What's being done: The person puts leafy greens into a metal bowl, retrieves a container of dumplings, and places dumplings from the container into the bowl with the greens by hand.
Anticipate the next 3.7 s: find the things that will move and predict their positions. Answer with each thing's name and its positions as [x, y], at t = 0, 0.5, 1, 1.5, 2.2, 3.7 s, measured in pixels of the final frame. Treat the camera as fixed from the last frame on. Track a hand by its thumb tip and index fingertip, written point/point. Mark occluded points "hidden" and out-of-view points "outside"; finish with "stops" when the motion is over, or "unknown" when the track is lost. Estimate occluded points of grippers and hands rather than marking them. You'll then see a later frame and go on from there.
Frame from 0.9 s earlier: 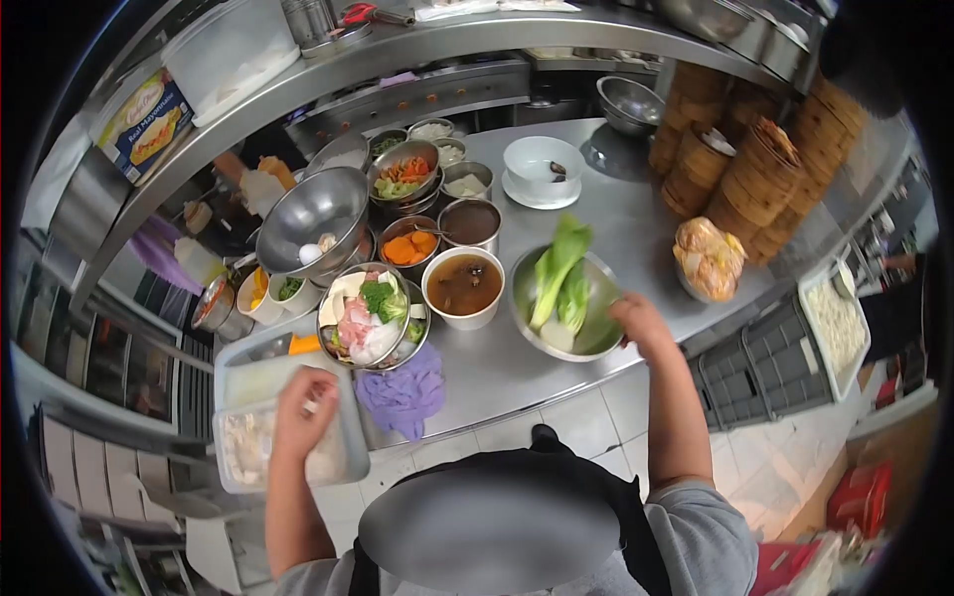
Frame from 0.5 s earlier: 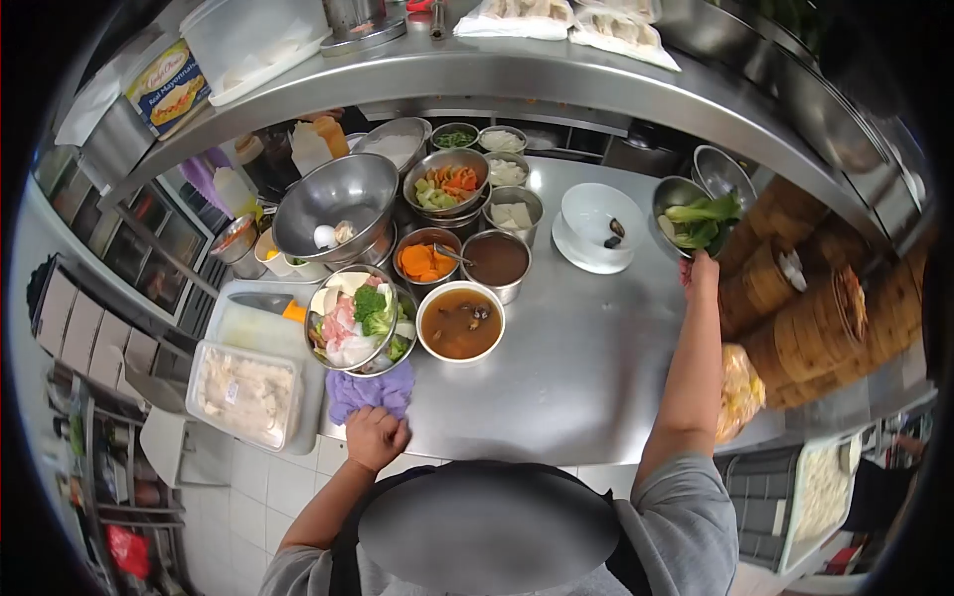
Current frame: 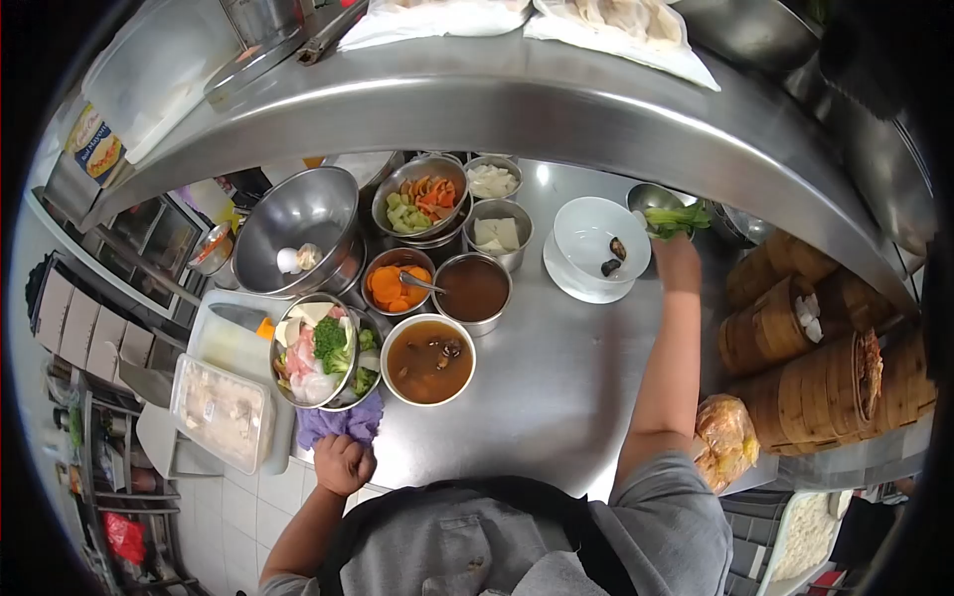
dark mushroom pieces: [614, 258] [557, 251] [456, 242] [486, 231] hidden hidden
clear lidded plastic food container: [221, 413] [221, 413] [221, 413] [221, 413] [221, 413] [236, 494]
left hand: [366, 449]/[357, 455] [365, 450]/[356, 453] [363, 454]/[353, 455] [408, 209]/[418, 221] [419, 217]/[423, 210] [193, 490]/[198, 487]
right hand: [656, 228]/[670, 230] [608, 257]/[601, 249] [454, 222]/[458, 208] [486, 208]/[494, 201] [513, 192]/[507, 184] [276, 536]/[281, 529]

